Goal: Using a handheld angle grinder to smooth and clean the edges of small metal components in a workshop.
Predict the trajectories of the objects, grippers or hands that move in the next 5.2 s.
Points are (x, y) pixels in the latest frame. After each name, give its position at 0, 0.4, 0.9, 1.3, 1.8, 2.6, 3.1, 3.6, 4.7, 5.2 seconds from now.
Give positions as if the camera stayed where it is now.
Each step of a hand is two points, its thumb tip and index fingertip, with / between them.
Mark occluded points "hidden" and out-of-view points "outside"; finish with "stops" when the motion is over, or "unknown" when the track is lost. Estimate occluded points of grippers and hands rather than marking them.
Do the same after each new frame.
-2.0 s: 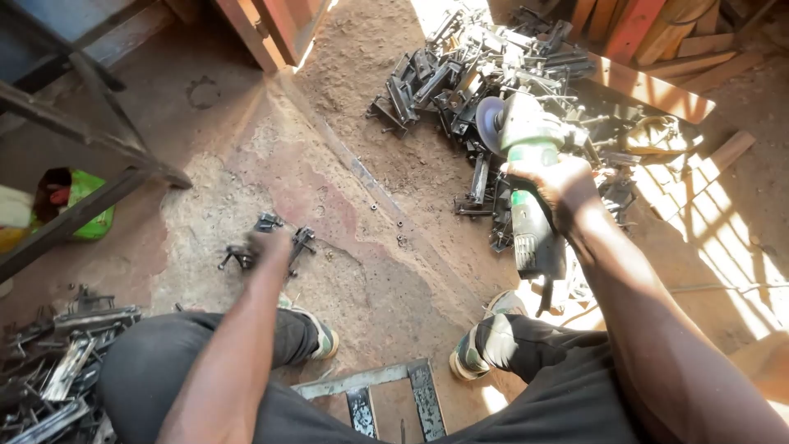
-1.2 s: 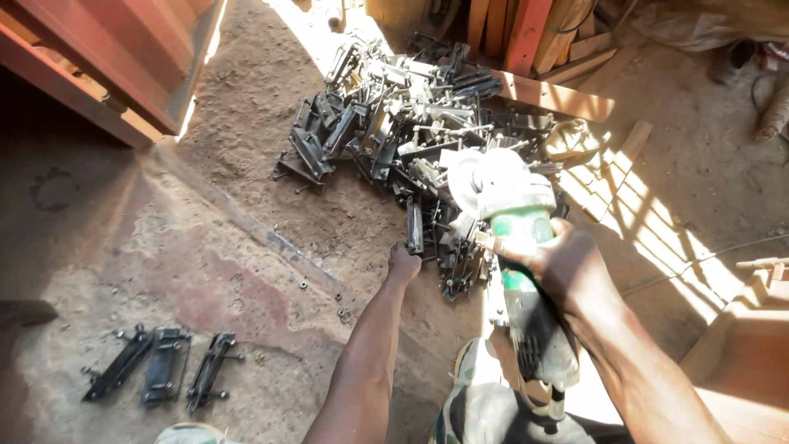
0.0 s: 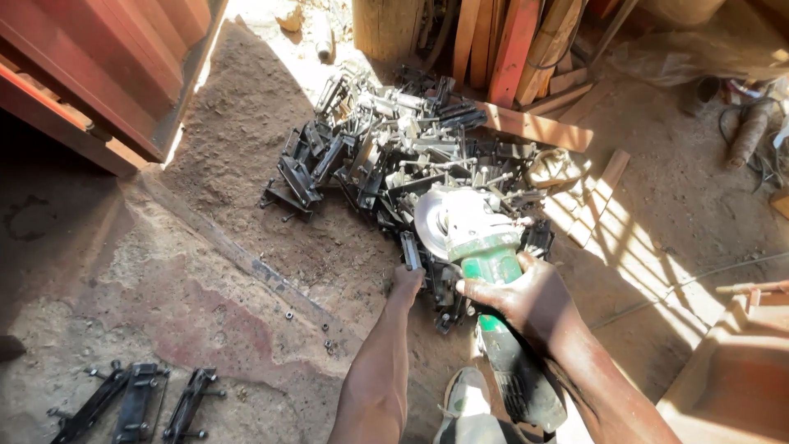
green angle grinder: (496, 290) (498, 294) (483, 294) (485, 289) (432, 327) (349, 439) outside outside outside outside
silver metal latch with bolts: (411, 253) (418, 341) (385, 387) (396, 410) outside outside outside hidden hidden hidden
left hand: (423, 270)/(418, 268) (410, 358)/(417, 359) (385, 402)/(355, 380) (396, 386)/(379, 387) (283, 433)/(254, 404) (216, 417)/(202, 388) (205, 407)/(190, 384) outside/(137, 442) (174, 443)/(168, 436) outside
right hand: (456, 304)/(486, 284) (456, 283)/(492, 280) (452, 297)/(470, 282) (443, 293)/(477, 283) (379, 330)/(417, 306) outside/(329, 415) outside outside outside outside/(291, 442)

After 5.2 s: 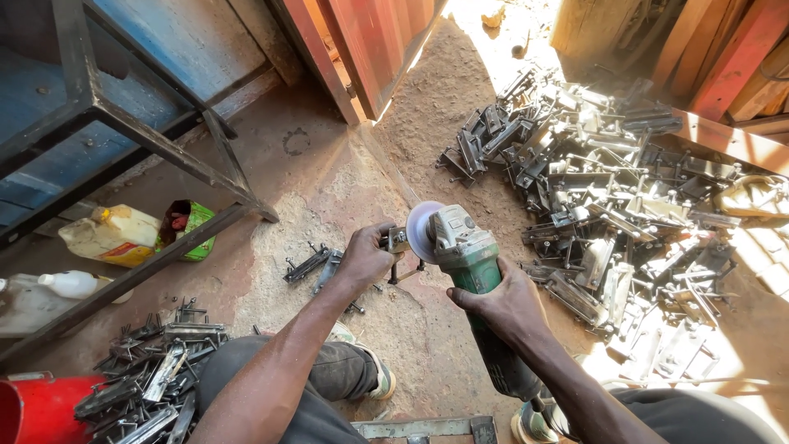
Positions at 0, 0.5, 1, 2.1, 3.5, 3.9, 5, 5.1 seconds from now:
green angle grinder: (480, 286) (484, 285) (485, 286) (485, 288) (498, 284) stops
silver metal latch with bolts: (398, 242) (403, 243) (404, 240) (405, 242) (405, 234) (412, 233) stops
right hand: (446, 295)/(473, 270) (445, 294)/(473, 273) (448, 293)/(474, 275) (448, 298)/(475, 281) (460, 282)/(483, 276) (465, 278)/(488, 272) (466, 280)/(492, 266) (468, 280)/(494, 266)

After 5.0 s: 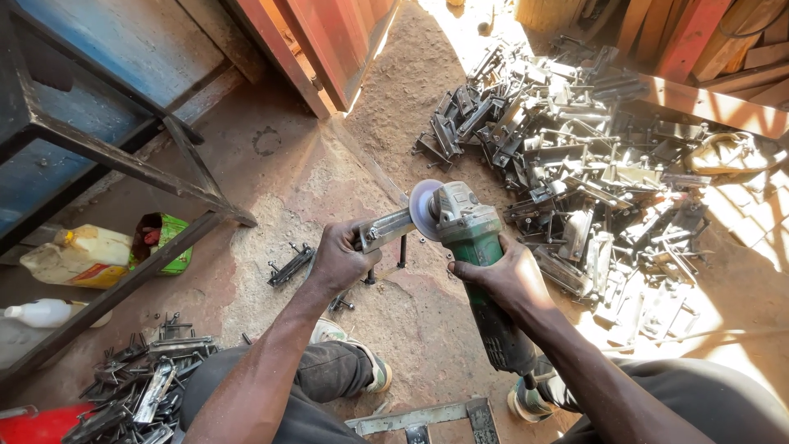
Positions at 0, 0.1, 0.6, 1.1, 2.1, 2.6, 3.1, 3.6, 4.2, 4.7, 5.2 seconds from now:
green angle grinder: (480, 264) (478, 263) (478, 265) (485, 256) (488, 257) (492, 257) (492, 252) stops
right hand: (446, 268)/(471, 250) (448, 268)/(474, 250) (444, 273)/(470, 253) (448, 262)/(477, 248) (457, 263)/(487, 248) (458, 261)/(488, 248) (458, 256)/(488, 243) (458, 256)/(488, 244) (461, 252)/(491, 239) stops

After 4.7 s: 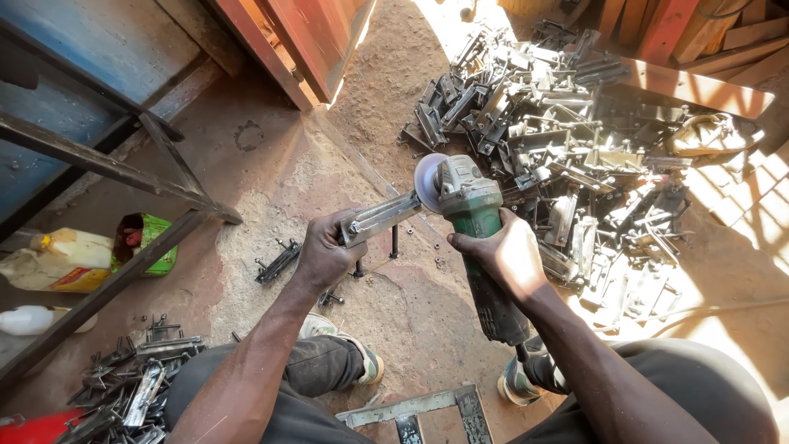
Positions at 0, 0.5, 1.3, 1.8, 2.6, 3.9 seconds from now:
green angle grinder: (478, 238) (477, 238) (480, 242) (484, 236) (467, 252) (459, 258)
silver metal latch with bolts: (380, 218) (381, 219) (380, 219) (370, 219) (363, 216) (362, 218)
left hand: (361, 245)/(368, 238) (364, 249)/(372, 236) (365, 249)/(373, 229) (348, 204)/(347, 211) (347, 202)/(343, 204) (359, 208)/(353, 204)
right hand: (440, 241)/(471, 227) (443, 243)/(476, 226) (444, 245)/(476, 231) (446, 241)/(480, 228) (429, 257)/(457, 243) (425, 263)/(449, 248)

